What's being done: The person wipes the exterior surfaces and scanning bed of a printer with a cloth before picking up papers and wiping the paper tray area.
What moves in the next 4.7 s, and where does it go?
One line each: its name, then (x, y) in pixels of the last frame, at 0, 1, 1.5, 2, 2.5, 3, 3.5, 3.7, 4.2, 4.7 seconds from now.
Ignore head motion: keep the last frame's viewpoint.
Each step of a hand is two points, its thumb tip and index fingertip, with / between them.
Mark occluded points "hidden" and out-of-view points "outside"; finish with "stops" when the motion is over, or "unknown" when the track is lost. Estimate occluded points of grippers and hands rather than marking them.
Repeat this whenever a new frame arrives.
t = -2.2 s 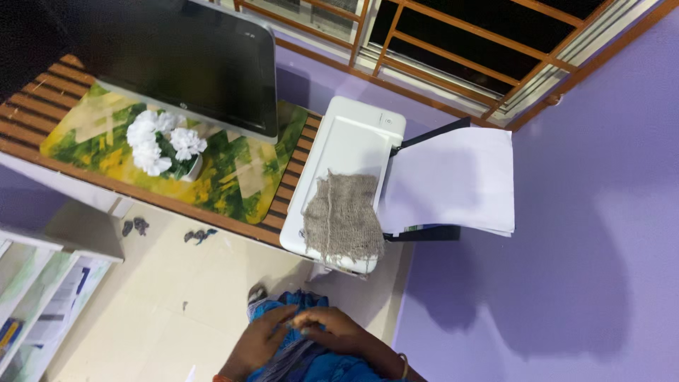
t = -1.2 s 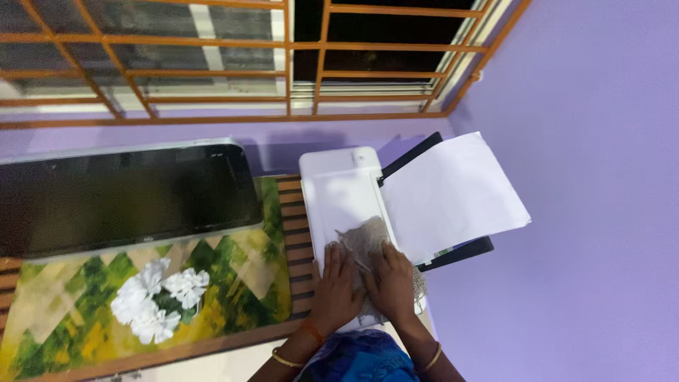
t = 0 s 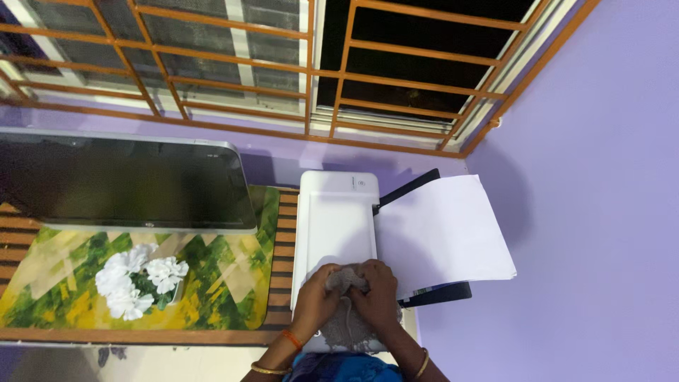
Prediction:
grey-brown woven cloth: (347, 302) (328, 275) (328, 269) (332, 249) (336, 262) (333, 231) (332, 221) (322, 225) (320, 216) (331, 207)
left hand: (337, 291)/(337, 268) (306, 297)/(303, 272) (320, 310)/(301, 277) (323, 306)/(308, 282) (322, 308)/(311, 285) stops
right hand: (353, 291)/(361, 273) (353, 283)/(350, 260) (311, 298)/(315, 256) (335, 254)/(322, 236) (325, 276)/(332, 254) (318, 239)/(324, 214) (321, 229)/(323, 204) (318, 228)/(309, 211) (314, 221)/(310, 197) (315, 207)/(324, 186)

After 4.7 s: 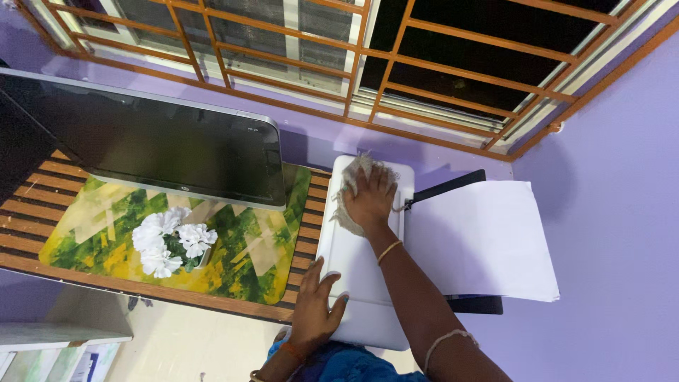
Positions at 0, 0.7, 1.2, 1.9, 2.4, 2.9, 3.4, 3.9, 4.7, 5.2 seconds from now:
grey-brown woven cloth: (363, 192) (380, 181) (385, 183) (372, 192) (332, 221) (352, 230) (343, 264) (325, 243) (338, 265) (316, 266)
left hand: (345, 296)/(337, 275) (343, 295)/(336, 273) (342, 294)/(335, 272) (339, 295)/(334, 274) (332, 290)/(319, 261) (327, 289)/(319, 261) (324, 290)/(311, 259) (319, 291)/(308, 259) (317, 292)/(310, 261) (301, 291)/(300, 263)
right hand: (347, 190)/(358, 169) (371, 168)/(388, 152) (370, 172)/(385, 157) (357, 189)/(363, 168) (319, 239)/(320, 213) (343, 229)/(356, 204) (334, 277)/(341, 245) (316, 258)/(324, 230) (323, 277)/(338, 249) (299, 275)/(312, 249)

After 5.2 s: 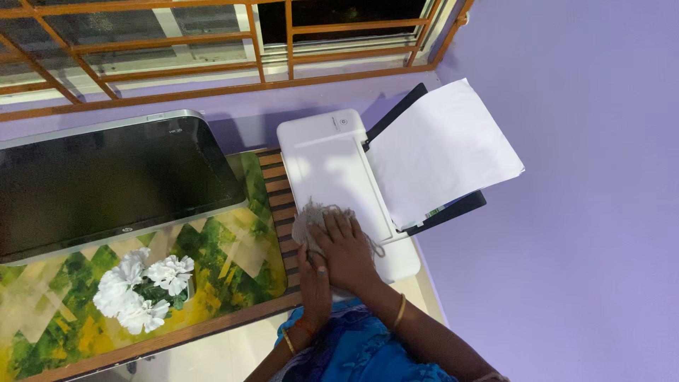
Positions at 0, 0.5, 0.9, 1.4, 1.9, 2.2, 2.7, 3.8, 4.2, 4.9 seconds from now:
grey-brown woven cloth: (324, 236) (337, 243) (360, 228) (367, 237) (348, 198) (350, 203) (354, 198) (334, 148) (341, 149) (331, 167)
left hand: (321, 264)/(306, 242) (343, 271)/(318, 240) (345, 272)/(333, 241) (349, 271)/(334, 240) (348, 268)/(334, 239) (348, 268)/(333, 239) (349, 267)/(334, 238) (353, 254)/(332, 233) (352, 249)/(329, 235) (343, 252)/(333, 240)
right hand: (313, 251)/(313, 223) (325, 263)/(327, 233) (355, 233)/(357, 205) (362, 246)/(364, 218) (347, 201)/(347, 174) (345, 211)/(347, 184) (350, 200)/(354, 173) (328, 143)/(328, 121) (331, 148)/(336, 123) (322, 167)/(324, 144)

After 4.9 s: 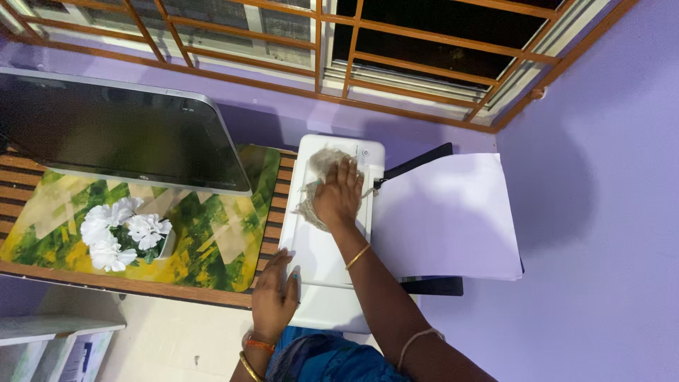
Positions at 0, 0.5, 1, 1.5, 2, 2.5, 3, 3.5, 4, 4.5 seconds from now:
grey-brown woven cloth: (328, 187) (314, 186) (294, 249) (315, 249) (287, 274) (282, 250) (327, 278) (325, 279) (340, 234) (328, 223)
left hand: (293, 271)/(289, 255) (304, 277)/(300, 256) (308, 309)/(294, 258) (306, 330)/(296, 264) (273, 318)/(270, 268) (263, 308)/(259, 271) (280, 311)/(283, 281) (291, 293)/(290, 262) (310, 275)/(307, 245) (311, 264)/(305, 234)
right hand: (318, 183)/(330, 162) (306, 185)/(309, 162) (291, 266)/(295, 241) (304, 263)/(315, 235) (263, 290)/(276, 265) (264, 265)/(277, 238) (323, 279)/(338, 258) (317, 290)/(329, 264) (335, 234)/(350, 212) (315, 232)/(330, 205)

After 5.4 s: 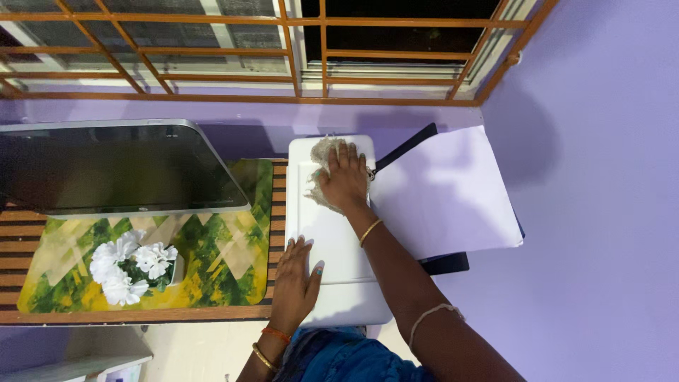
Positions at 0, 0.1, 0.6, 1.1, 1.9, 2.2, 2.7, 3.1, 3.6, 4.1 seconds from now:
grey-brown woven cloth: (333, 173) (328, 176) (332, 171) (313, 204) (306, 236) (325, 230) (313, 275) (338, 263) (327, 278) (333, 235)
left hand: (318, 267)/(309, 244) (318, 267)/(308, 243) (317, 266)/(307, 241) (318, 265)/(308, 240) (315, 280)/(296, 243) (315, 289)/(300, 247) (309, 290)/(302, 242) (310, 292)/(307, 251) (312, 273)/(304, 243) (312, 279)/(305, 248)
right hand: (322, 171)/(334, 148) (317, 177)/(327, 152) (321, 165)/(331, 144) (308, 209)/(308, 185) (300, 252)/(304, 225) (315, 236)/(333, 212) (305, 290)/(316, 266) (337, 264)/(352, 241) (324, 288)/(335, 263) (334, 238)/(343, 214)

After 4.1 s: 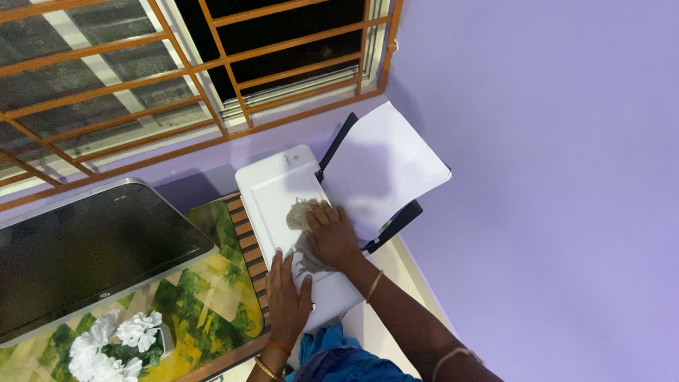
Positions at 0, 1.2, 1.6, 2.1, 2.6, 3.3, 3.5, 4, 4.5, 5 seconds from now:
grey-brown woven cloth: (310, 233) (329, 261) (343, 282) (319, 251) (312, 265) (303, 262) (299, 262) (302, 244) (327, 273) (339, 273)
left hand: (306, 278)/(289, 254) (307, 273)/(293, 257) (306, 276)/(295, 259) (303, 279)/(293, 256) (303, 290)/(297, 258) (293, 291)/(292, 255) (291, 291)/(293, 257) (284, 281)/(294, 254) (289, 287)/(297, 259) (291, 287)/(298, 258)
right hand: (311, 236)/(311, 212) (331, 269)/(331, 243) (346, 295)/(346, 266) (317, 254)/(321, 228) (308, 274)/(311, 247) (293, 277)/(299, 250) (291, 274)/(299, 249) (295, 258)/(304, 234) (327, 274)/(337, 253) (335, 271)/(359, 257)

